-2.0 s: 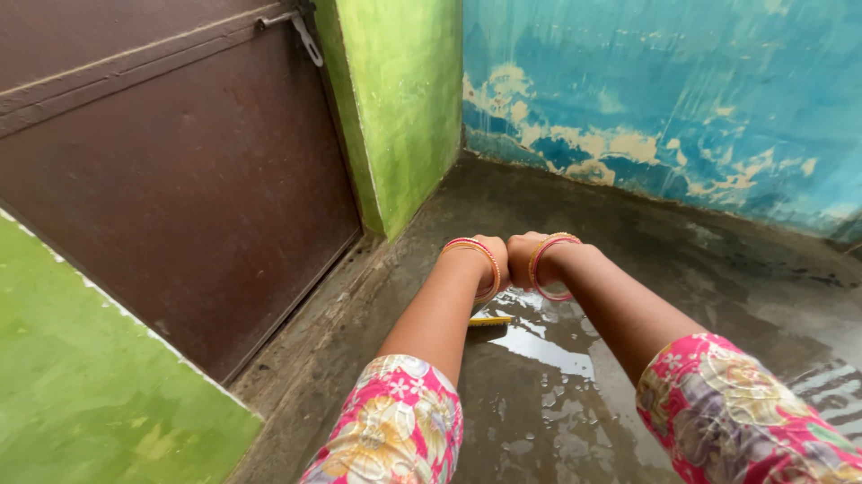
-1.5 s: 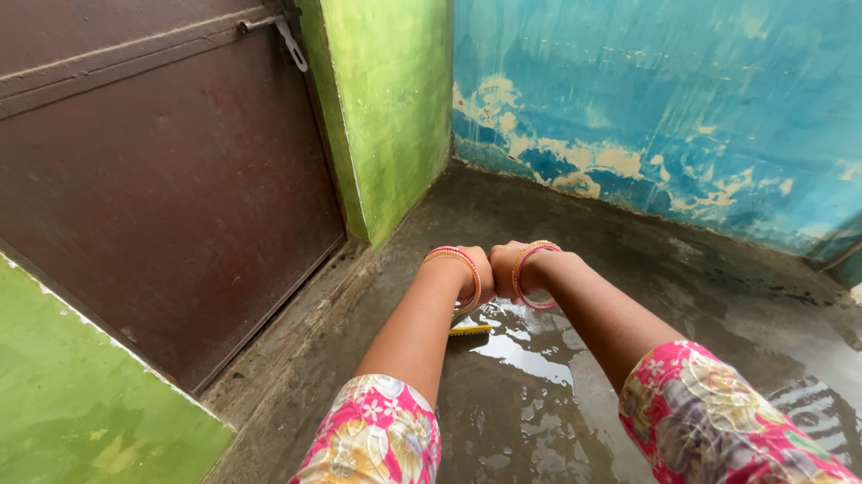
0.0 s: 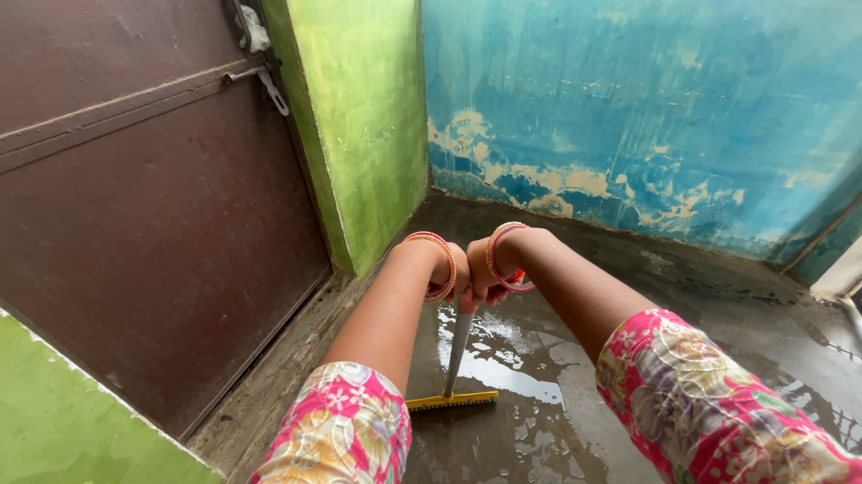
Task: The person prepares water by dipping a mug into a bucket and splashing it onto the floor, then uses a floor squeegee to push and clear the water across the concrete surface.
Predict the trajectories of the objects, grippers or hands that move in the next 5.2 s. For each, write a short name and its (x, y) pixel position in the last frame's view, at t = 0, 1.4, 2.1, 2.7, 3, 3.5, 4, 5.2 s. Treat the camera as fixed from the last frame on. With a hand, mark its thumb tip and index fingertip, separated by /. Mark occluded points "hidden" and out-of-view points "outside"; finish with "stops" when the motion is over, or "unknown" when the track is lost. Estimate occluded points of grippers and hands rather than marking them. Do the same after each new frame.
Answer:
yellow floor squeegee with grey handle: (457, 356) (469, 265) (479, 303) (486, 322) (492, 332) (492, 326) (479, 340) (479, 398)
left hand: (462, 303)/(455, 300) (476, 283)/(478, 270) (480, 329)/(484, 317) (478, 341)/(479, 328) (491, 321)/(489, 310) (497, 310)/(494, 304) (514, 349)/(510, 342) (508, 354)/(509, 348)
right hand: (488, 298)/(470, 303) (506, 278)/(507, 272) (511, 319)/(505, 313) (513, 334)/(507, 328) (525, 309)/(511, 315) (516, 309)/(526, 313) (538, 352)/(533, 353) (534, 365)/(522, 372)

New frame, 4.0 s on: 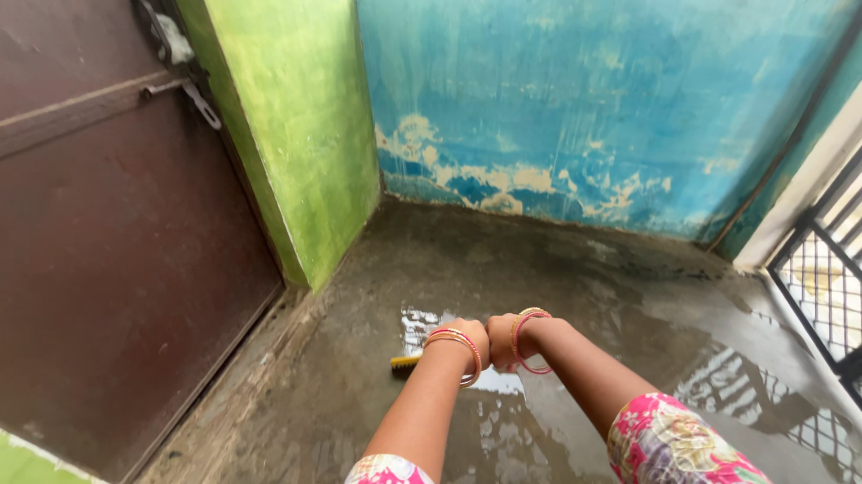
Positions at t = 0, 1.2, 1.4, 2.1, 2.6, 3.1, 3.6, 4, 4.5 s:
yellow floor squeegee with grey handle: (442, 354) (446, 417) (445, 409) (488, 330) (489, 311) (488, 326) (507, 355) (511, 382) (514, 389)
left hand: (477, 360)/(473, 352) (472, 369)/(473, 362) (473, 362)/(472, 356) (488, 323)/(486, 313) (489, 342)/(496, 330) unknown
right hand: (502, 360)/(497, 361) (498, 377)/(488, 385) (502, 358)/(492, 355) (496, 325)/(499, 314) (518, 334)/(521, 329) (527, 345)/(530, 345) (541, 351)/(544, 352) (552, 365)/(554, 367) (563, 377)/(565, 380)

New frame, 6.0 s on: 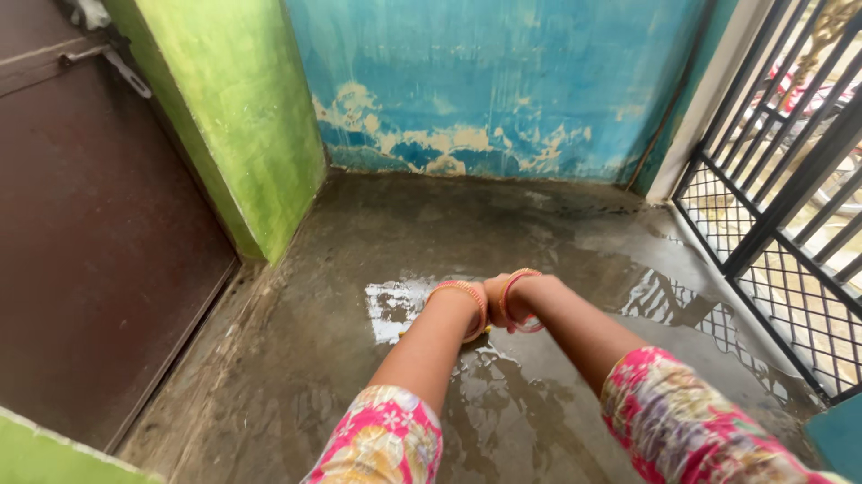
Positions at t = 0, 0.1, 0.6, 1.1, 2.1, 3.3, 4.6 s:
yellow floor squeegee with grey handle: (465, 327) (467, 332) (465, 384) (472, 397) (476, 417) outside (506, 462)
right hand: (505, 318)/(504, 321) (502, 325)/(500, 325) (503, 352)/(487, 353) (498, 371)/(484, 366) (501, 393)/(509, 383) outside (528, 370)/(521, 372)

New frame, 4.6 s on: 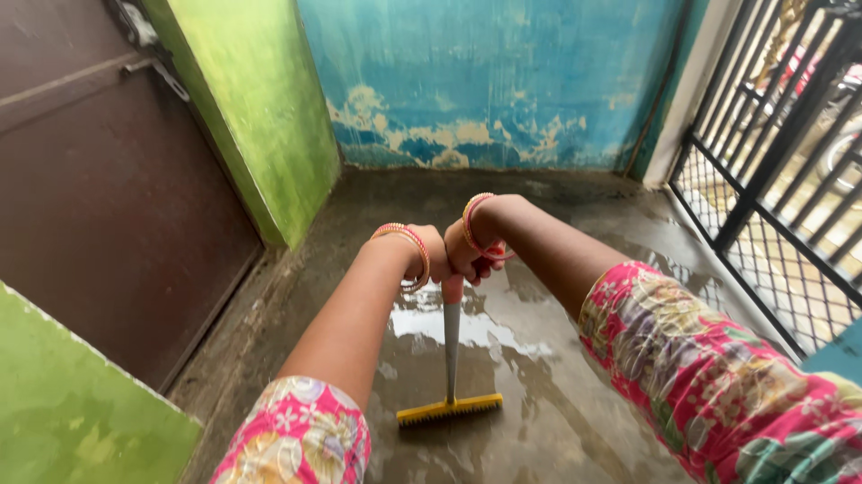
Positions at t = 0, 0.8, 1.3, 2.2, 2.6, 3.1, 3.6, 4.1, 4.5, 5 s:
yellow floor squeegee with grey handle: (451, 343) (436, 295) (432, 254) (400, 201) (382, 229) (381, 239) (380, 218) (380, 206) (372, 197) (359, 161)
left hand: (441, 283)/(441, 279) (416, 236)/(406, 223) (415, 201)/(415, 192) (399, 203)/(401, 205) (396, 235)/(392, 233) (392, 235)/(391, 233) (387, 199)/(379, 192) (380, 189)/(371, 178) (374, 176)/(371, 173) (366, 161)/(367, 166)
right hand: (471, 277)/(468, 282) (434, 234)/(434, 241) (434, 198)/(438, 200) (425, 205)/(419, 207) (403, 234)/(409, 230) (406, 231)/(409, 230) (398, 198)/(406, 196) (383, 185)/(389, 184) (380, 170)/(379, 169) (376, 159)/(371, 147)

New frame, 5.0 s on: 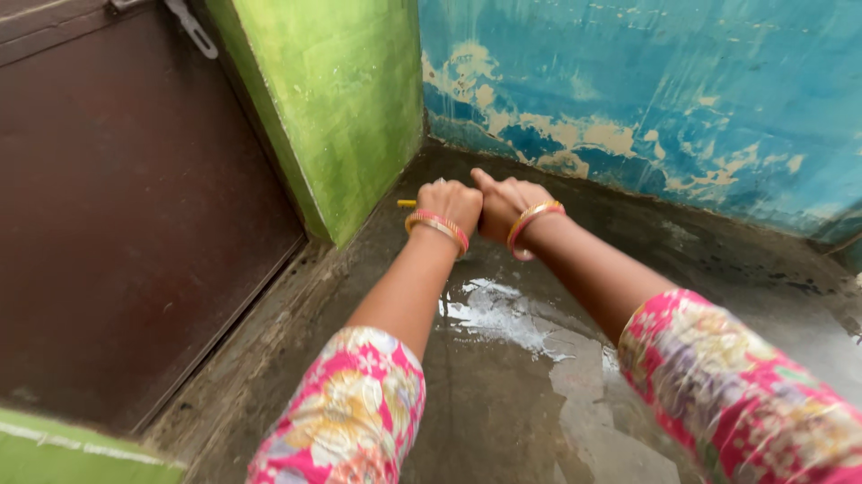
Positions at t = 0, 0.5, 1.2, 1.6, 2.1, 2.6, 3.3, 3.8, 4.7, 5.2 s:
yellow floor squeegee with grey handle: (451, 206) (460, 245) (481, 290) (491, 302) (498, 285) (500, 247) (516, 224) (530, 234) (563, 243) (564, 240)
left hand: (463, 203)/(462, 208) (459, 260)/(464, 255) (476, 249)/(478, 241) (485, 252)/(489, 251) (501, 233)/(495, 211) (501, 194)/(502, 186) (502, 239)/(510, 231) (509, 243)/(518, 234) (579, 214)/(577, 198) (598, 210)/(599, 195)
right hand: (484, 218)/(478, 187) (490, 265)/(494, 263) (498, 268)/(517, 266) (532, 260)/(506, 276) (528, 232)/(516, 245) (516, 196)/(514, 204) (533, 241)/(541, 234) (545, 243)/(560, 245) (604, 207)/(608, 211) (615, 206)/(622, 206)

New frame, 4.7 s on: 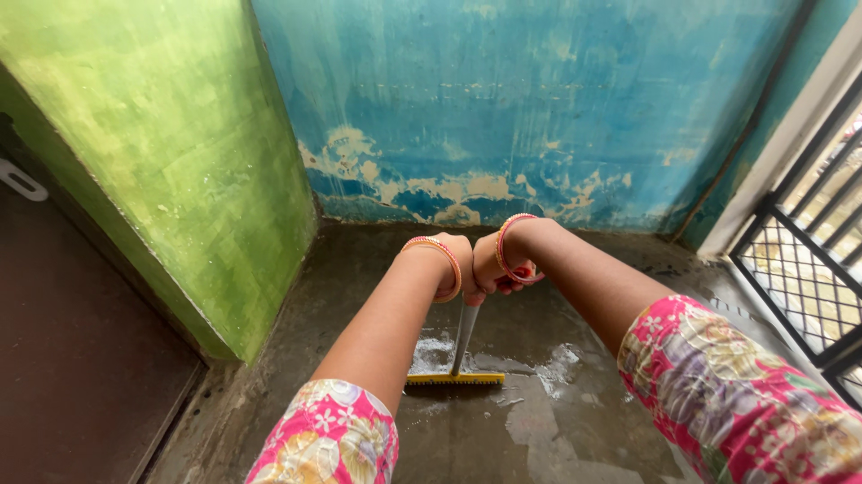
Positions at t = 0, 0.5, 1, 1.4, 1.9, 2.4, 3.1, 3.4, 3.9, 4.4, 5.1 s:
yellow floor squeegee with grey handle: (465, 336) (466, 331) (463, 320) (449, 287) (383, 260) (364, 301) (350, 295) (356, 291) (362, 287) (364, 283) (343, 275)
left hand: (470, 307)/(465, 288) (487, 296)/(485, 278) (475, 281)/(471, 263) (438, 239)/(442, 227) (390, 248)/(392, 237) (354, 306)/(357, 293) (345, 288)/(338, 280) (366, 276)/(352, 269) (381, 258)/(370, 255) (380, 254)/(375, 251) (360, 257)/(359, 261)
right hand: (492, 290)/(498, 292) (501, 286)/(508, 283) (487, 280)/(498, 268) (458, 243)/(469, 234) (413, 254)/(423, 244) (384, 293)/(396, 281) (370, 278)/(384, 267) (381, 270)/(395, 260) (397, 261)/(403, 257) (394, 258)/(404, 252) (391, 263)/(395, 260)

